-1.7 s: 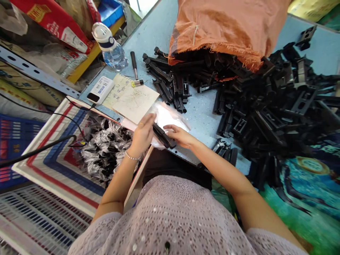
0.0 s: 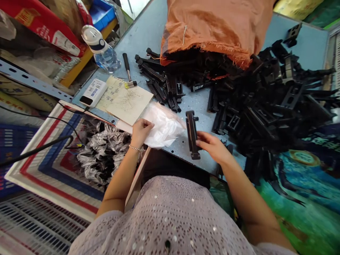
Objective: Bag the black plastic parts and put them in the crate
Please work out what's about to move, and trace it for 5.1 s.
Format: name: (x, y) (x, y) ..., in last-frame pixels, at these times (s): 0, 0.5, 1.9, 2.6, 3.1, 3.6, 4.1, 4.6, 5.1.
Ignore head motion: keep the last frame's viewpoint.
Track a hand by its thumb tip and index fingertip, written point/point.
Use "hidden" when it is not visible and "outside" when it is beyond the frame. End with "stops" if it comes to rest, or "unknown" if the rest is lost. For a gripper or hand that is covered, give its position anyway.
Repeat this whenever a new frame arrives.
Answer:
black plastic part: (192, 135) (158, 127) (86, 138) hidden hidden hidden hidden hidden hidden
clear plastic bag: (161, 127) (152, 130) (86, 135) hidden hidden hidden hidden hidden hidden
black plastic part: (224, 154) (224, 154) (223, 160) (214, 151) (158, 112) (163, 112) (160, 117) (154, 128) (161, 127)
clear plastic bag: hidden hidden hidden (162, 127) (156, 132) (153, 128) (151, 129) (145, 125) (161, 121)
left hand: (155, 125)/(151, 126) (139, 126)/(144, 117) (105, 141)/(104, 139) (162, 127)/(162, 125) (157, 122)/(149, 123) (148, 123)/(139, 122) (136, 125)/(141, 120) (139, 131)/(140, 116) (157, 146)/(164, 136)
right hand: (195, 142)/(191, 134) (163, 134)/(160, 128) (224, 153)/(224, 149) (216, 156)/(215, 153) (163, 121)/(161, 121) (165, 123)/(161, 121) (165, 128)/(162, 126) (160, 132)/(156, 134) (168, 131)/(167, 124)

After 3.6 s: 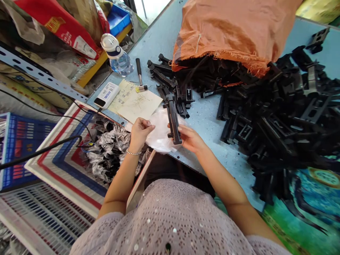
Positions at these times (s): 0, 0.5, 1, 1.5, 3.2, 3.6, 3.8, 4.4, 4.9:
black plastic part: (173, 120) (170, 124) (163, 134) (171, 133) hidden hidden hidden hidden hidden
clear plastic bag: (160, 132) (158, 133) (153, 130) (169, 127) hidden hidden hidden hidden hidden
black plastic part: hidden hidden hidden hidden hidden (195, 138) (205, 143) (214, 153) (214, 153)
black plastic part: hidden hidden hidden hidden (233, 130) (233, 130) (237, 126) (208, 147) (193, 142)
left hand: (156, 127)/(147, 126) (144, 128)/(150, 124) (147, 134)/(149, 121) (163, 151)/(171, 143) unknown
right hand: (173, 129)/(169, 126) (172, 134)/(170, 131) (167, 137)/(163, 138) (176, 137)/(175, 130) (204, 143)/(200, 146) (203, 147)/(199, 153) (226, 133)/(229, 133) (221, 130)/(220, 135) (210, 126)/(209, 128)

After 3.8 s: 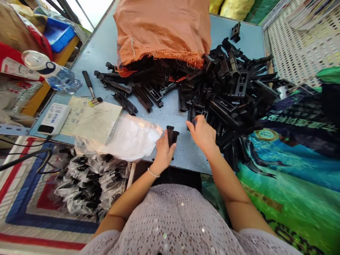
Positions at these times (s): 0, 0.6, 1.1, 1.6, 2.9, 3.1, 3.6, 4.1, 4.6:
black plastic part: (172, 138) (174, 146) (174, 146) (174, 146) (174, 146) (174, 146) (174, 146) hidden hidden
black plastic part: (192, 115) (167, 142) (160, 141) hidden (180, 147) hidden hidden hidden hidden
black plastic part: (182, 99) (182, 99) (182, 99) (158, 124) (174, 149) hidden hidden hidden hidden
black plastic part: hidden hidden hidden hidden (154, 93) (155, 123) (146, 137) (168, 144) (168, 144)
black plastic part: hidden (142, 99) (142, 99) (142, 99) (142, 99) (142, 99) (142, 99) (140, 95) (154, 140)
left hand: (176, 144)/(169, 131) (171, 133)/(173, 130) (162, 134)/(162, 134) (158, 122)/(160, 118) (166, 140)/(159, 130) (147, 117)/(150, 114) (145, 123)/(145, 116) (164, 136)/(157, 126) (149, 126)/(157, 132)
right hand: (186, 123)/(190, 122) (175, 123)/(179, 126) (169, 121)/(171, 123) (162, 145)/(163, 129) (155, 99)/(160, 91) (158, 131)/(162, 122) (152, 150)/(158, 150) (142, 99)/(148, 96) (151, 117)/(156, 119)

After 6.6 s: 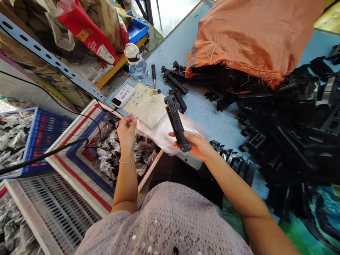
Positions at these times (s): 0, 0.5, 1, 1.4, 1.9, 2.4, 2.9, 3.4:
black plastic part: (215, 153) (215, 153) (215, 153) (215, 153) (215, 153) (212, 161) (197, 145) (179, 129)
black plastic part: (177, 124) (170, 121) (178, 125) (182, 135) (176, 134) hidden hidden hidden
clear plastic bag: hidden (157, 129) (165, 134) (170, 130) (174, 128) (127, 176) hidden hidden
clear plastic bag: hidden hidden hidden hidden hidden hidden (177, 135) (170, 138)
left hand: (135, 119)/(135, 118) (150, 124)/(142, 121) (153, 129)/(159, 124) (167, 145)/(174, 131) (172, 151)/(180, 142) (132, 166)/(127, 168) (170, 132)/(170, 133) (167, 129)/(161, 129)
right hand: (183, 133)/(174, 135) (174, 130)/(167, 132) (184, 134)/(181, 134) (185, 141)/(182, 148) (180, 141)/(178, 148) (217, 160)/(205, 153) (203, 154)/(206, 146) (182, 137)/(182, 129)

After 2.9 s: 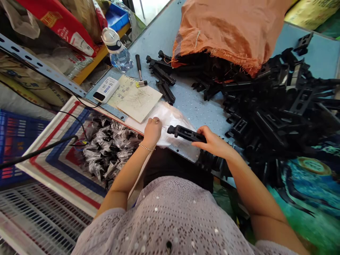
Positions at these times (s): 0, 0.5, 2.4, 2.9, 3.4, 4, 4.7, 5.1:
black plastic part: (187, 134) (169, 120) hidden hidden hidden hidden hidden hidden
clear plastic bag: (167, 127) (161, 130) (119, 175) hidden hidden hidden hidden hidden
black plastic part: (215, 142) (215, 142) (215, 142) (201, 145) (176, 121) (171, 118) (182, 114) (170, 117)
clear plastic bag: hidden hidden hidden hidden hidden hidden (166, 128) (162, 133)
left hand: (160, 125)/(160, 125) (157, 122)/(150, 123) (120, 169)/(118, 168) (155, 127)/(153, 126) (156, 127)/(154, 125) (156, 124)/(151, 118) (165, 127)/(164, 127) (155, 122)/(150, 123)
right hand: (193, 143)/(196, 135) (172, 129)/(172, 120) (207, 139)/(204, 136) (204, 149)/(202, 139) (173, 131)/(170, 127) (170, 118)/(165, 120) (184, 120)/(179, 116) (171, 120)/(168, 120)

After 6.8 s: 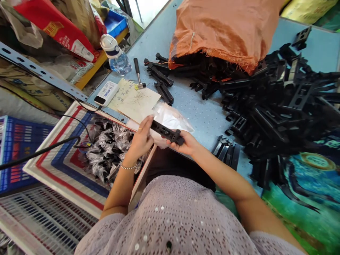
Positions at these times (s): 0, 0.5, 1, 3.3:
black plastic part: (166, 132) (158, 129) hidden hidden
clear plastic bag: (157, 131) (156, 124) (118, 168) hidden
left hand: (153, 139)/(159, 119) (164, 152)/(164, 137) (118, 173)/(119, 173) (153, 148)/(148, 151)
right hand: (169, 132)/(164, 129) (164, 139)/(164, 132) (219, 152)/(223, 153) (238, 159)/(225, 151)

